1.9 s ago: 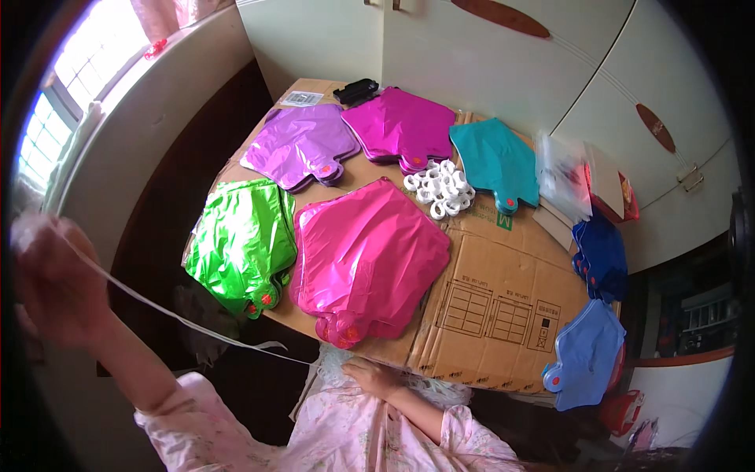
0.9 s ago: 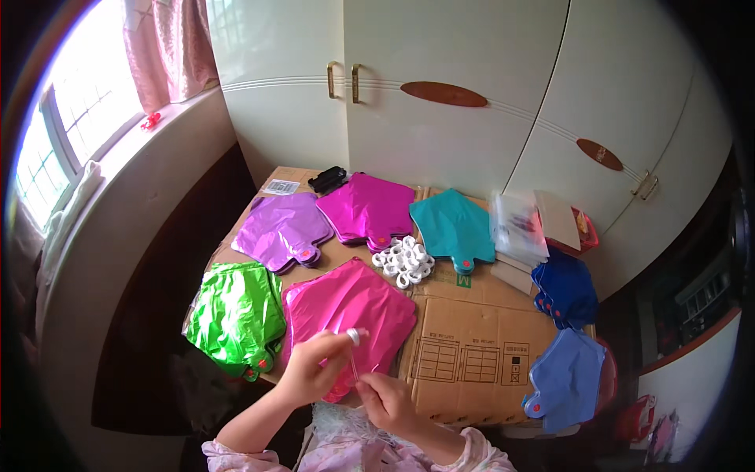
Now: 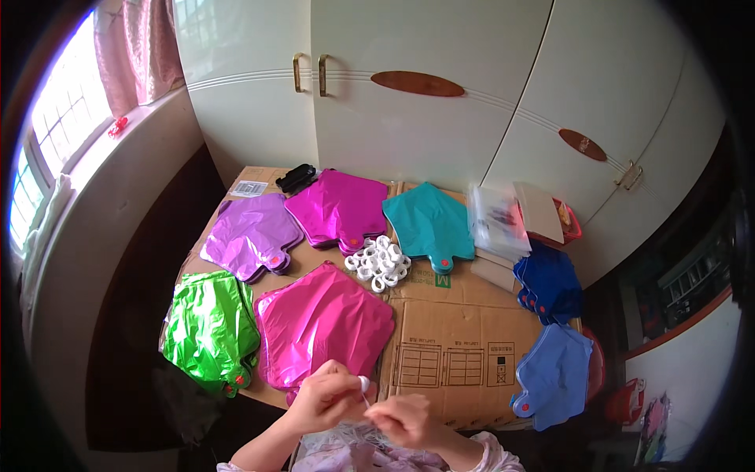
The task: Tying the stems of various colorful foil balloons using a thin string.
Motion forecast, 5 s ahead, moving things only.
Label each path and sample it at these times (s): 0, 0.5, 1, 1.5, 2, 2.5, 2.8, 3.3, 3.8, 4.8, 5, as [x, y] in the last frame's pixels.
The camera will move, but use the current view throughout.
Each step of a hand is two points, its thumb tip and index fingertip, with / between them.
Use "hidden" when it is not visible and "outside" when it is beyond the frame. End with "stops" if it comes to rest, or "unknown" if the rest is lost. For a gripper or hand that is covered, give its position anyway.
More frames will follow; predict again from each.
white ribbon coil: [363, 385] [370, 390] [373, 382] [378, 389] [371, 371] [374, 384] [381, 395] [380, 393] [374, 362] [370, 267] [364, 263]
left hand: [358, 402]/[370, 397] [363, 409]/[371, 403] [365, 396]/[375, 389] [376, 400]/[383, 395] [367, 378]/[376, 371] [371, 391]/[380, 388] [376, 404]/[383, 402] [375, 403]/[382, 401] [370, 368]/[362, 355] [372, 273]/[366, 269] [370, 268]/[362, 265]
right hand: [373, 411]/[371, 404] [379, 414]/[377, 407] [375, 403]/[376, 400] [384, 383]/[383, 378] [378, 399]/[373, 393] [384, 390]/[376, 377] [392, 400]/[380, 384] [392, 401]/[387, 390] [383, 363]/[384, 360] [388, 283]/[385, 278] [425, 425]/[416, 422]

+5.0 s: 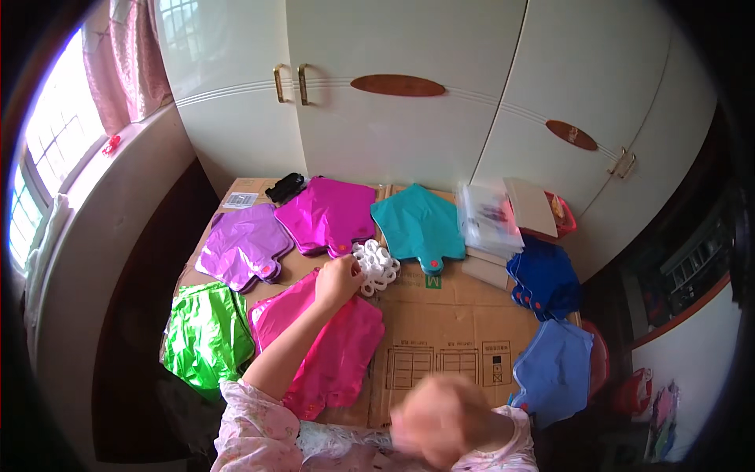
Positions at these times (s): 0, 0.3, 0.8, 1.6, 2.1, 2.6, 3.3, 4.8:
white ribbon coil: hidden hidden hidden hidden hidden [360, 457] [340, 469] [303, 450]
left hand: [362, 273]/[355, 270] [349, 296]/[345, 284] outside [276, 424]/[271, 419] [355, 444]/[357, 437] [352, 465]/[352, 459] outside [300, 457]/[305, 455]
right hand: [406, 428]/[395, 424] outside outside/[372, 464] [416, 454]/[417, 443] [383, 441]/[383, 435] [406, 463]/[404, 456] [396, 471]/[393, 434] [324, 462]/[319, 457]

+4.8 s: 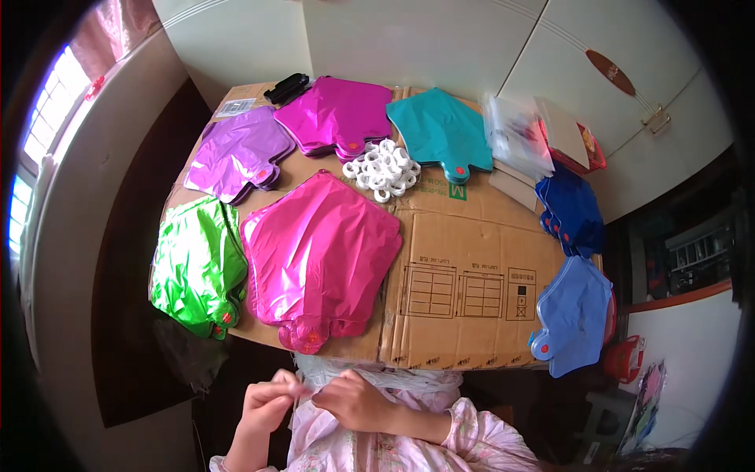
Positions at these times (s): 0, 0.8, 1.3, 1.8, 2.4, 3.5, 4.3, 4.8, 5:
white ribbon coil: [302, 392] [298, 393] hidden [154, 365] [337, 374] [343, 371] [331, 388] [317, 394] [312, 395]
right hand: [326, 405]/[320, 400] [329, 377]/[319, 372] [335, 372]/[331, 369] [343, 387]/[346, 373] [377, 361]/[364, 359] [357, 395]/[354, 388] [336, 407]/[336, 400] [329, 398]/[325, 392] [330, 388]/[320, 384]

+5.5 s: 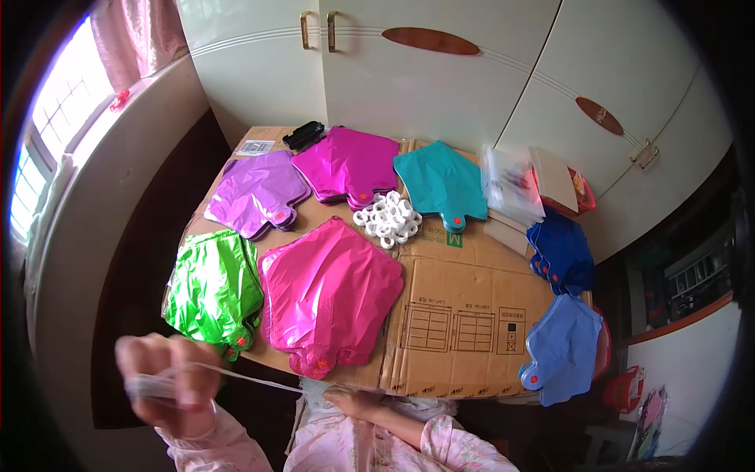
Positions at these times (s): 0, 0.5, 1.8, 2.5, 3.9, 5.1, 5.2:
white ribbon coil: [151, 386] hidden [389, 385] [381, 373] [398, 347] [390, 353] [385, 353]
right hand: [331, 401]/[324, 396] [331, 407]/[324, 401] [405, 380]/[398, 377] [393, 379]/[391, 375] [400, 347]/[409, 342] [397, 355]/[393, 350] [395, 354]/[393, 349]

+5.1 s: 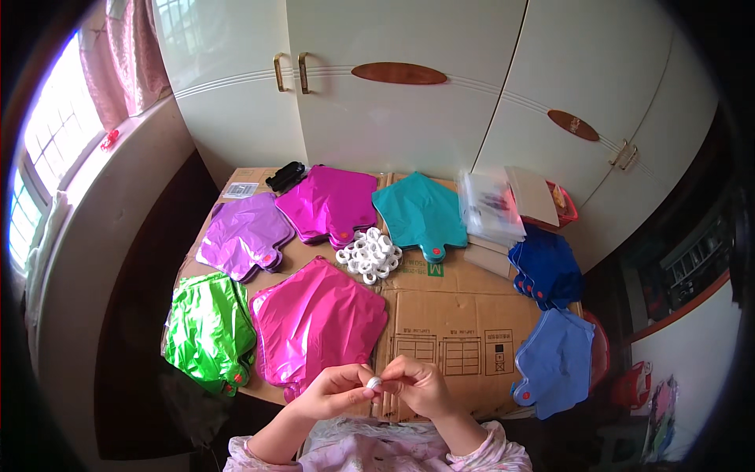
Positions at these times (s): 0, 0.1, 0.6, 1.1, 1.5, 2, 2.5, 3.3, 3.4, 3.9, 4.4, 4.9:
white ribbon coil: [374, 383] [369, 384] [372, 373] [375, 367] [370, 345] [343, 251] [345, 248] [331, 255] [331, 255] [334, 258] [339, 257] [346, 257]
left hand: [368, 391]/[376, 388] [366, 391]/[373, 388] [369, 385]/[369, 373] [373, 373]/[373, 359] [369, 342]/[370, 336] [345, 253]/[341, 252] [349, 253]/[337, 249] [310, 268]/[312, 263] [307, 268]/[305, 264] [325, 255]/[321, 251] [330, 259]/[328, 253] [342, 257]/[337, 251]
right hand: [382, 385]/[379, 380] [380, 384]/[378, 379] [382, 378]/[377, 371] [389, 370]/[389, 365] [381, 355]/[382, 342] [385, 376]/[385, 361] [390, 384]/[388, 368] [415, 442]/[409, 431] [415, 441]/[409, 431] [410, 437]/[405, 426] stops

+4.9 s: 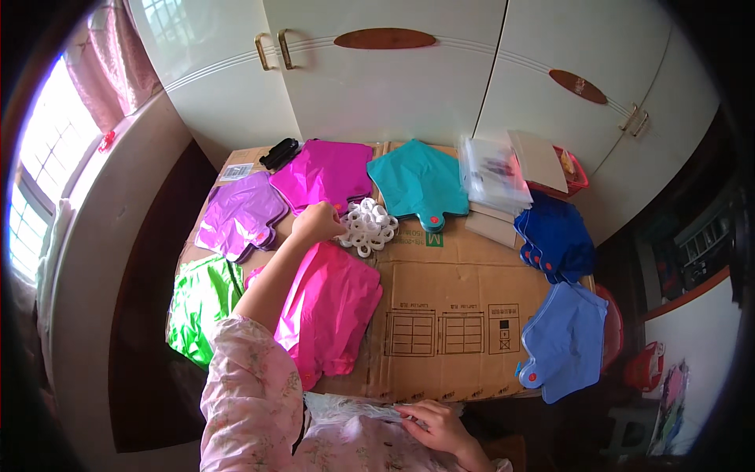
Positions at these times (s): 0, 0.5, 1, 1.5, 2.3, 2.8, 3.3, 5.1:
thin white ribbon: hidden hidden hidden hidden [373, 455] [279, 430] [327, 424] [132, 418]
left hand: [339, 230]/[334, 225] [344, 223]/[340, 217] [334, 236]/[339, 223] [336, 416]/[344, 407] [349, 445]/[355, 423] [260, 431]/[263, 430] [311, 423]/[318, 426] [94, 410]/[106, 418]
right hand: [406, 422]/[400, 408] [405, 423]/[399, 408] [411, 432]/[401, 423] [390, 406]/[390, 397] [402, 465]/[401, 462] [452, 425]/[452, 424] [338, 433]/[325, 412] [334, 410]/[331, 405]

